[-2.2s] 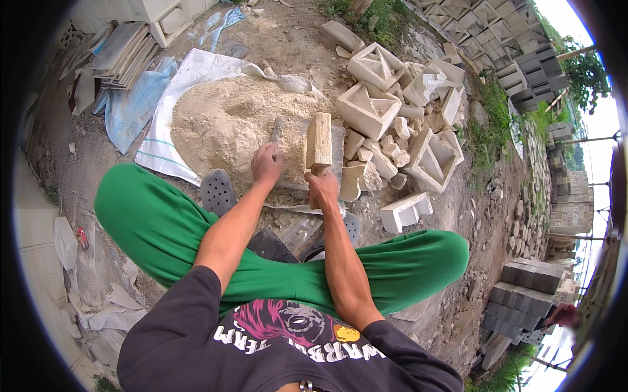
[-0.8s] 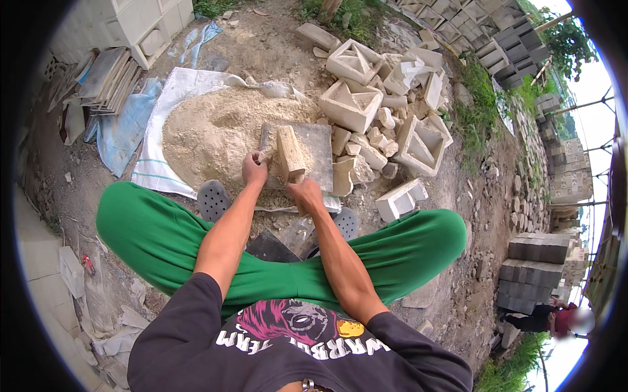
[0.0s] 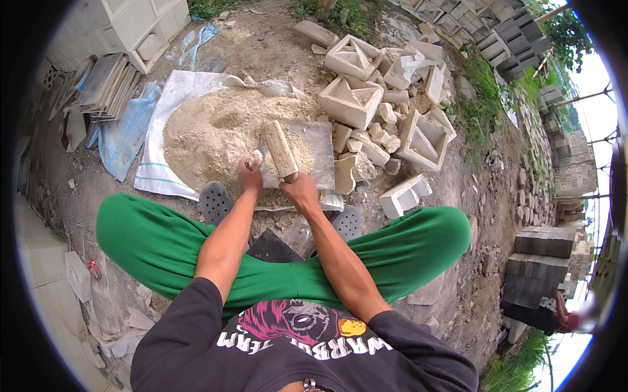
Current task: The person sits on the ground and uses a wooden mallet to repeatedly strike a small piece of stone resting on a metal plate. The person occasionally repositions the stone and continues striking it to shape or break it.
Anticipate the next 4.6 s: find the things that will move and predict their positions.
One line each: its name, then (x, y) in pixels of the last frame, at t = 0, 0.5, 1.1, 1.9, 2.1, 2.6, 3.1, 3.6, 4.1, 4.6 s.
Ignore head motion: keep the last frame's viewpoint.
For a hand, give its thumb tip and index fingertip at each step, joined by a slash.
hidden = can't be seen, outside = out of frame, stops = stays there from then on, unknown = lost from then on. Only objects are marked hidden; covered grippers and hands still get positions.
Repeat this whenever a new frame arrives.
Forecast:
wooden mallet: (281, 151) (316, 137) (288, 136) (294, 126) (294, 144) (288, 146) (322, 149) (307, 124) (302, 130) (300, 134)
small pale stone piece: (256, 157) (244, 162) (245, 165) hidden hidden hidden (273, 151) (275, 157) stops
left hand: (255, 159)/(247, 156) (251, 158)/(241, 156) (254, 165)/(245, 162) (260, 163)/(251, 159) (264, 161)/(255, 158) (260, 161)/(253, 155) (280, 155)/(275, 148) (277, 157)/(274, 156) stops
right hand: (284, 184)/(292, 181) (305, 170)/(310, 174) (287, 165)/(294, 170) (293, 160)/(300, 162) (295, 175)/(304, 178) (294, 177)/(303, 181) (321, 185)/(328, 189) (302, 159)/(310, 160) (300, 165)/(304, 162) (293, 168)/(301, 165)

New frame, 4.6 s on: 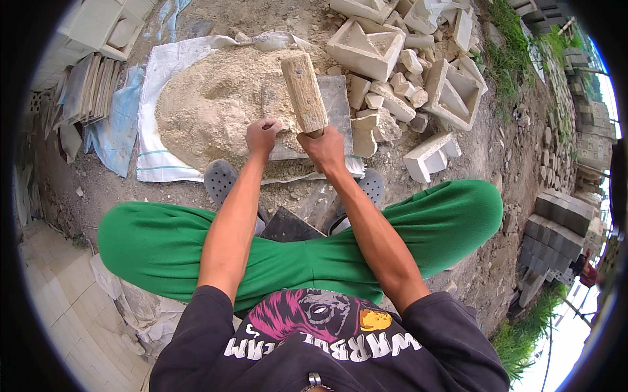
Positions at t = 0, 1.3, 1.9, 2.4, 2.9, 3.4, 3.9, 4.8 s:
wooden mallet: (304, 95) (296, 95) (303, 102) (299, 107) (298, 114) (294, 114) stops
right hand: (300, 137)/(309, 130) (298, 139)/(307, 139) (300, 139)/(310, 143) (299, 143)/(308, 142) (304, 147)/(312, 147) (302, 150)/(313, 147) (301, 154)/(309, 150) (300, 151)/(307, 145)

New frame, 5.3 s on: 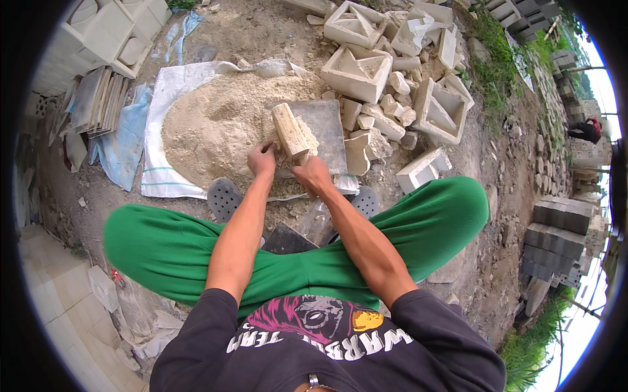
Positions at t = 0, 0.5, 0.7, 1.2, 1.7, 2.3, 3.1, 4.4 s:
wooden mallet: (290, 132) (287, 129) (282, 122) (300, 124) (289, 118) (300, 136) (293, 122) (304, 129)
left hand: (272, 145)/(270, 144) (273, 144)/(271, 143) (272, 145)/(271, 143) (276, 141)/(275, 137) (277, 143)/(277, 141) (283, 142)/(282, 143) (282, 144)/(283, 142) (283, 154)/(280, 146)
right hand: (293, 168)/(300, 166) (294, 166)/(302, 163) (286, 159)/(294, 156) (301, 161)/(310, 166) (295, 159)/(303, 159) (309, 171)/(318, 170) (297, 162)/(305, 163) (305, 166)/(317, 168)

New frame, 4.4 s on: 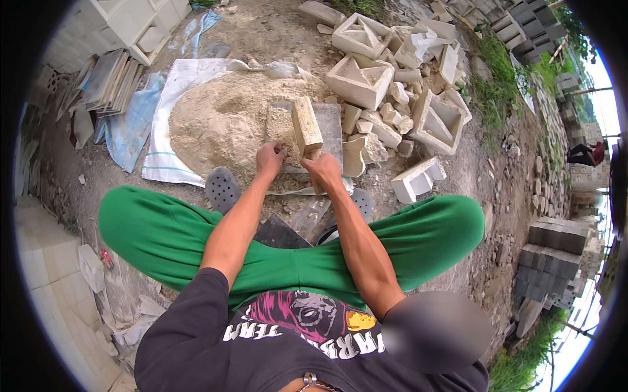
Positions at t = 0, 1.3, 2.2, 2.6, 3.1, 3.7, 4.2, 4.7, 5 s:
wooden mallet: (307, 127) (298, 142) (299, 136) (288, 139) (283, 143) (330, 124) (333, 137) (315, 132) (298, 134)
left hand: (284, 151)/(282, 144) (280, 153)/(277, 147) (276, 146)/(276, 143) (265, 154)/(265, 153) (263, 155)/(263, 157) (290, 157)/(283, 143) (298, 124)/(301, 125) (282, 153)/(285, 146) (277, 156)/(276, 149)
right hand: (304, 163)/(316, 166) (302, 176)/(309, 174) (300, 171)/(310, 172) (292, 171)/(300, 168) (291, 174)/(300, 169) (321, 158)/(329, 163) (323, 169)/(330, 176) (310, 166)/(319, 173) (295, 171)/(303, 171)

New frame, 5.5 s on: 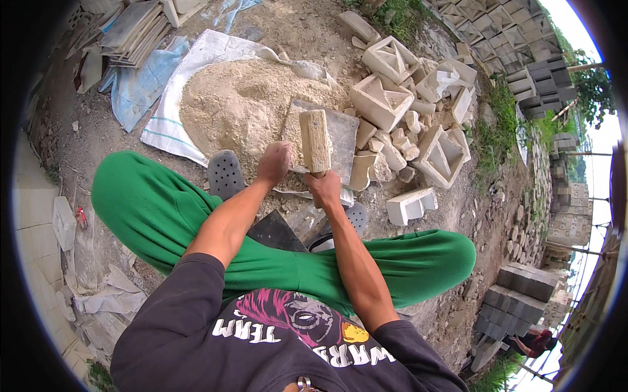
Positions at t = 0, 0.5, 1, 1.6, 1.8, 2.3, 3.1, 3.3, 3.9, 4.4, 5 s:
wooden mallet: (315, 142) (335, 141) (348, 152) (356, 139) (358, 128) (311, 140) (354, 131) (358, 142) (334, 146) (352, 144) (426, 157)
square gray metal plate: (318, 141) (318, 141) (315, 140) (315, 136) (307, 127) (288, 110) (306, 119) (307, 137) (306, 139) stops
left hand: (291, 155)/(289, 147) (291, 163)/(290, 159) (276, 140)/(268, 149) (281, 133)/(285, 151) (272, 125)/(278, 139) (254, 113)/(262, 113) (275, 121)/(267, 112) (276, 138)/(270, 128) (289, 144)/(282, 148) (312, 162)/(310, 151) (313, 166)/(310, 153)
right hand: (307, 174)/(316, 177) (322, 173)/(326, 178) (334, 182)/(338, 186) (337, 167)/(340, 170) (337, 159)/(339, 163) (299, 169)/(308, 162) (332, 160)/(335, 164) (334, 166)/(336, 169) (320, 177)/(324, 185) (340, 171)/(345, 183) (423, 180)/(425, 195)

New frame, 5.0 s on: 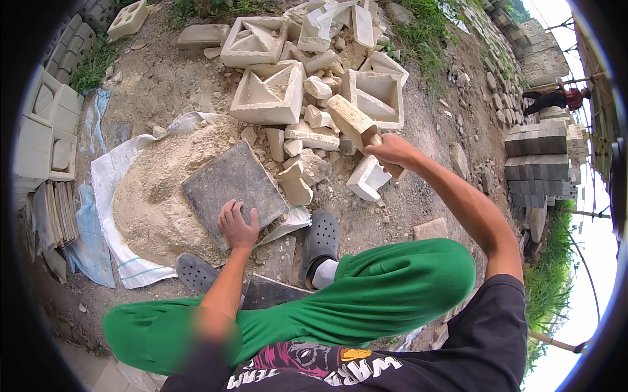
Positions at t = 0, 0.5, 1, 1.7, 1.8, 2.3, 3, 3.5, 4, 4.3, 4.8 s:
wooden mallet: (352, 122) (340, 154) (338, 155) (339, 136) (329, 140) (325, 160) (239, 163) (265, 173) (265, 183) (260, 187) (252, 179)
curved beige stone chunk: (293, 183) (293, 183) (303, 185) (232, 195) (215, 200) (227, 209) (224, 209) (229, 208) (231, 209) (232, 211) (219, 206)
left hand: (253, 212)/(241, 204) (251, 214)/(239, 205) (302, 191)/(297, 171) (239, 191)/(230, 184) (218, 198)/(213, 192) (240, 209)/(222, 187) (236, 220)/(205, 192) (246, 221)/(209, 194) (240, 224)/(205, 194) (243, 227)/(209, 192) (229, 221)/(199, 191)
right hand: (364, 151)/(378, 161) (332, 185)/(337, 186) (334, 185)/(339, 181) (344, 172)/(354, 170) (347, 176)/(362, 168) (376, 192)/(382, 169) (266, 192)/(274, 175) (290, 205)/(298, 197) (270, 219)/(279, 218) (268, 221)/(276, 216) (253, 216)/(261, 216)

